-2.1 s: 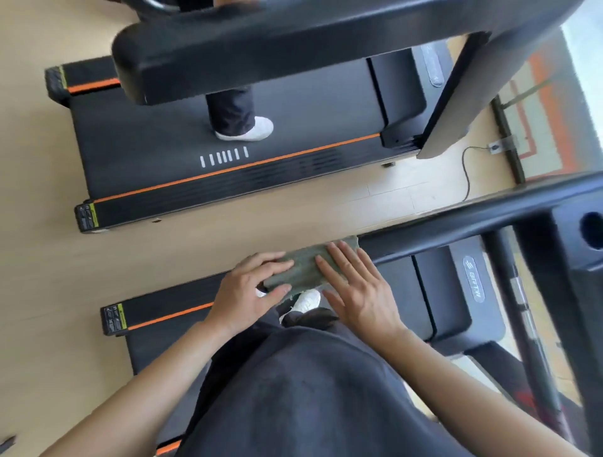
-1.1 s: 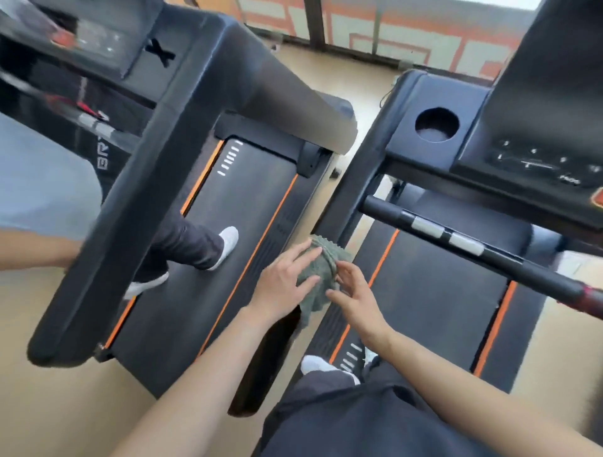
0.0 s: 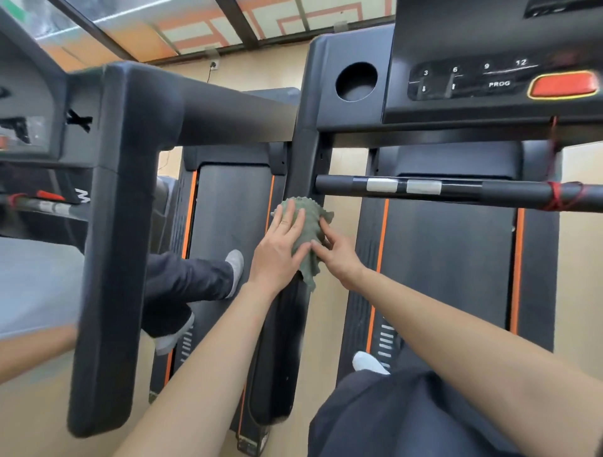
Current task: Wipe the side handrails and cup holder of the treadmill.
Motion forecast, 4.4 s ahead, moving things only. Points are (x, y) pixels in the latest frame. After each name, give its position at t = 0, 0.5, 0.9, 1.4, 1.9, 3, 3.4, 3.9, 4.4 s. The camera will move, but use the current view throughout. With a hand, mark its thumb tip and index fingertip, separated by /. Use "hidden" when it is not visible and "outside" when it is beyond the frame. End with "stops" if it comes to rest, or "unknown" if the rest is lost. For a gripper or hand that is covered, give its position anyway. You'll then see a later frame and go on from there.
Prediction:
green cleaning cloth: (307, 232) (293, 308) (281, 372) (276, 406) (287, 363) (280, 380) (292, 320) (305, 239) (304, 227)
left hand: (308, 242)/(299, 207) (293, 327)/(282, 293) (281, 400)/(268, 368) (268, 433)/(259, 412) (280, 381)/(273, 356) (276, 406)/(266, 385) (287, 341)/(278, 320) (297, 244)/(285, 222) (299, 233)/(288, 207)
right hand: (310, 244)/(321, 220) (301, 322)/(311, 289) (289, 394)/(299, 353) (283, 421)/(288, 389) (288, 359)/(303, 327) (291, 379)/(293, 350) (304, 312)/(311, 295) (313, 230)/(318, 221) (311, 219)/(327, 212)

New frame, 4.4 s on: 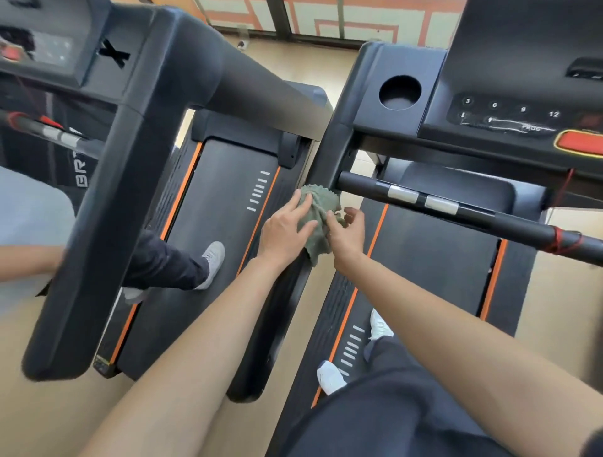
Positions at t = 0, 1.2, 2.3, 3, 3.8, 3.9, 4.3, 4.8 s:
green cleaning cloth: (318, 217) (246, 389) (273, 383) (311, 291) (323, 261) (326, 250) (338, 217) (328, 245)
left hand: (314, 221)/(309, 193) (240, 415)/(228, 388) (237, 383)/(233, 356) (244, 357)/(233, 348) (285, 281)/(263, 270) stops
right hand: (328, 211)/(342, 209) (237, 386)/(243, 393) (281, 364)/(266, 376) (324, 272)/(306, 285) (333, 233)/(317, 258) (334, 220)/(320, 246) (339, 196)/(325, 210) (332, 218)/(321, 236)

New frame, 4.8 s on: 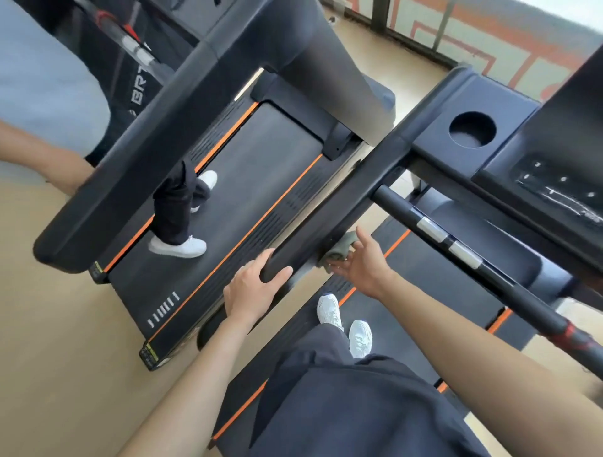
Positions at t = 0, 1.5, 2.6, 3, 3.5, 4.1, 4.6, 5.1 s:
green cleaning cloth: (339, 249) (403, 208) (433, 226) (419, 201) (473, 116) (480, 124) (396, 188) (434, 226)
left hand: (288, 266)/(270, 248) (358, 199)/(344, 173) (361, 199)/(345, 175) (361, 192)/(343, 180) (372, 174)/(363, 159) (374, 173)/(365, 159) (374, 174)/(364, 157) (378, 198)/(385, 160)
right hand: (353, 225)/(336, 238) (399, 211)/(409, 208) (429, 242)/(432, 247) (428, 192)/(430, 200) (443, 147)/(451, 137) (495, 139)/(472, 133) (396, 205)/(394, 193) (444, 260)/(439, 233)

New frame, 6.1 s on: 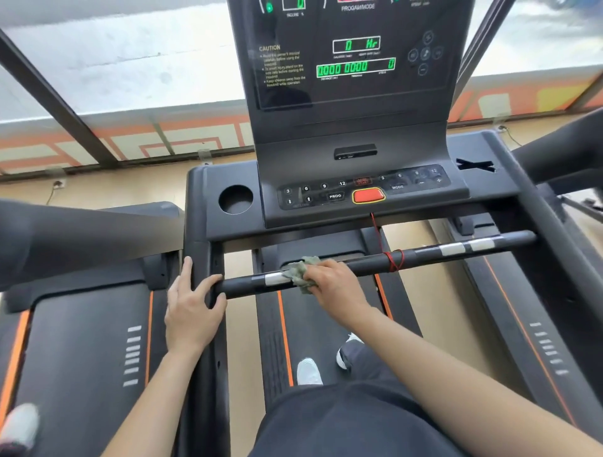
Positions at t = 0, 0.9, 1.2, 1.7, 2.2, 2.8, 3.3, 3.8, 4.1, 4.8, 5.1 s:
green cleaning cloth: (301, 272) (344, 283) (282, 294) (254, 298) (244, 295) (303, 286) (360, 281) (431, 268) (445, 235) (476, 235) (470, 238)
left hand: (222, 298)/(220, 280) (219, 298)/(216, 279) (211, 295)/(211, 276) (208, 292)/(199, 271) (206, 292)/(199, 270) (206, 291)/(202, 269) (327, 291)/(322, 268) (413, 281)/(411, 260) (405, 283)/(407, 260) (412, 270)/(404, 254) (419, 265)/(406, 255)
right hand: (312, 292)/(313, 287) (345, 279)/(336, 278) (280, 289)/(274, 290) (256, 290)/(247, 297) (237, 284)/(230, 297) (301, 273)/(294, 283) (361, 274)/(351, 277) (427, 268)/(421, 262) (454, 251)/(452, 240) (486, 252)/(488, 247) (477, 260)/(481, 252)

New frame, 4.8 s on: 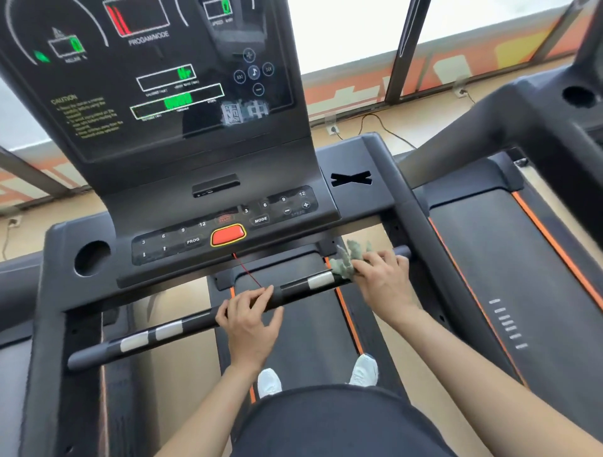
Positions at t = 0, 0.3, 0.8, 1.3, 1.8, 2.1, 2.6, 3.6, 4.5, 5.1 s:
green cleaning cloth: (347, 260) (343, 264) (352, 257) (325, 291) (450, 293) (493, 328) outside outside outside outside
left hand: (279, 310)/(271, 292) (286, 304)/(275, 292) (285, 304)/(274, 294) (302, 302)/(298, 288) (439, 307)/(452, 287) (471, 331)/(475, 324) outside outside outside outside
right hand: (358, 278)/(358, 273) (352, 287)/(352, 279) (369, 283)/(364, 279) (334, 301)/(329, 295) (449, 315)/(452, 295) (474, 349)/(486, 337) outside outside outside outside

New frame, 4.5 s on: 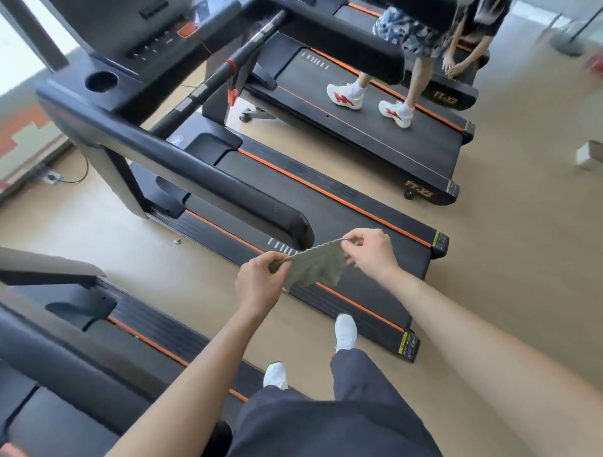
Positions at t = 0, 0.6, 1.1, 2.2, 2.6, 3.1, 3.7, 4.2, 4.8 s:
green cleaning cloth: (315, 265) (299, 218) (296, 219) (227, 183) (210, 167) (182, 152) (140, 133) (99, 106) (80, 73)
left hand: (288, 260)/(290, 261) (272, 214)/(263, 216) (292, 225)/(272, 225) (215, 179)/(198, 186) (226, 172)/(198, 176) (198, 153)/(168, 166) (154, 131)/(128, 150) (105, 109)/(77, 121) (78, 77)/(48, 74)
right hand: (345, 243)/(342, 247) (316, 217)/(303, 193) (315, 218)/(292, 207) (229, 178)/(202, 162) (213, 161)/(182, 152) (188, 148)/(153, 143) (143, 123)/(108, 130) (95, 96)/(62, 87) (101, 72)/(79, 55)

